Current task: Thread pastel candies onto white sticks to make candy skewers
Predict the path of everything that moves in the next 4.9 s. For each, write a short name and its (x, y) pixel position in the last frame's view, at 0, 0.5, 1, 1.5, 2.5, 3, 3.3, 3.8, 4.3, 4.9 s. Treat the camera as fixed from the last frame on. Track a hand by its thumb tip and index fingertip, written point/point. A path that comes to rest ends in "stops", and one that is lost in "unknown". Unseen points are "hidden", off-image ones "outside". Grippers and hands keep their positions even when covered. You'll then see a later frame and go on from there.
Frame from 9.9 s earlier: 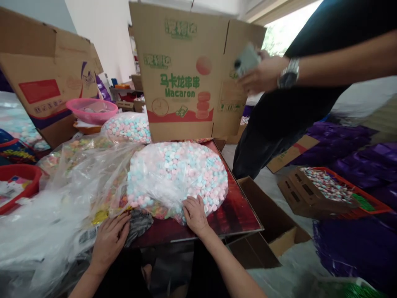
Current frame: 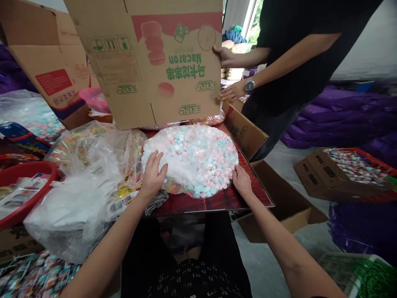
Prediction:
large clear bag of pastel candies: (190, 160) (191, 160) (195, 162) (197, 164) (189, 160) (188, 159) (192, 161) hidden hidden (192, 162)
clear bag of white sticks: (73, 209) (73, 209) (73, 209) (71, 206) (81, 195) (81, 195) (81, 195) (71, 203) (69, 213) (87, 195)
left hand: (165, 165)/(164, 155) (169, 172)/(168, 164) (125, 149)/(111, 141) (110, 159)/(109, 163) (157, 165)/(152, 156) (167, 171)/(161, 166) (169, 172)/(162, 167) (123, 175)/(114, 165) (119, 175)/(106, 169) (140, 175)/(134, 164)
right hand: (234, 171)/(232, 166) (234, 171)/(232, 166) (234, 172)/(233, 167) (235, 173)/(234, 168) (230, 161)/(234, 158) (227, 157)/(230, 153) (228, 158)/(231, 154) unknown

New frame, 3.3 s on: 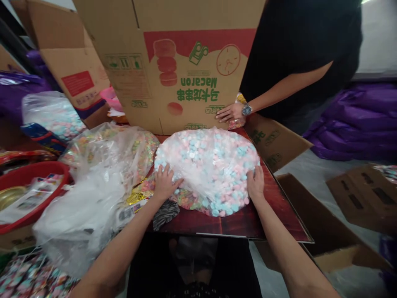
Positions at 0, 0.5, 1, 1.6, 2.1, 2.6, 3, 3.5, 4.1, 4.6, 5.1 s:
large clear bag of pastel candies: (207, 170) hidden hidden (206, 170) (201, 162) (199, 162) (200, 162) (202, 163) (202, 166) (202, 167) (205, 163)
clear bag of white sticks: (81, 219) (76, 218) (81, 220) (88, 209) stops
left hand: (180, 180)/(174, 173) (133, 181)/(125, 169) (130, 179)/(118, 171) (151, 182)/(146, 169) (175, 171)/(172, 163) (174, 173)/(172, 165) (173, 173)/(172, 165) (172, 179)/(173, 171) (172, 181)/(172, 175) (173, 181)/(172, 175) (175, 180)/(173, 171)

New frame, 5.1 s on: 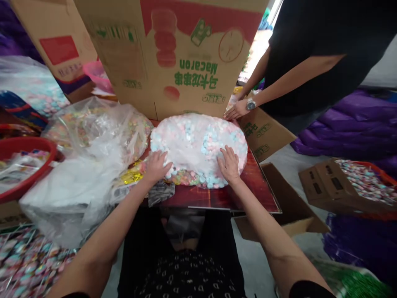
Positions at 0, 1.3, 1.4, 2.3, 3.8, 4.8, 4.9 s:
left hand: (169, 164)/(167, 156) (179, 169)/(181, 167) (174, 173)/(176, 168) (138, 182)/(138, 173) (187, 179)/(191, 175) (170, 186)/(173, 173) (136, 191)/(137, 174)
right hand: (218, 161)/(218, 152) (222, 176)/(217, 170) (224, 178)/(220, 175) (202, 171)/(198, 168) (206, 175)/(201, 167) (212, 174)/(214, 163) (211, 171)/(215, 158)

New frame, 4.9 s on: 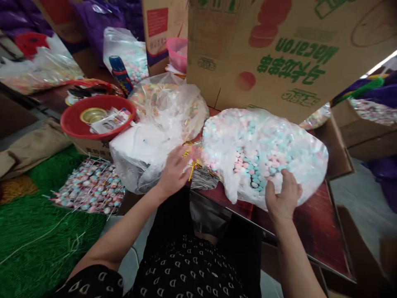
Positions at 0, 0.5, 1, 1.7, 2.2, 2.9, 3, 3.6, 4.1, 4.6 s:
left hand: (189, 168)/(195, 153) (140, 149)/(126, 133) (132, 143)/(132, 136) (174, 169)/(178, 162) (155, 175)/(155, 174) (164, 166)/(172, 162) (167, 168)/(176, 166) (158, 158)/(160, 154) (123, 123)/(121, 120) (131, 136)/(126, 126)
right hand: (269, 181)/(278, 169) (164, 157)/(155, 154) (179, 137)/(176, 132) (150, 165)/(141, 163) (161, 159)/(158, 156) (178, 150)/(168, 148) (166, 156)/(153, 157) (165, 148)/(157, 143) (160, 160)/(152, 158) (161, 156)/(160, 158)

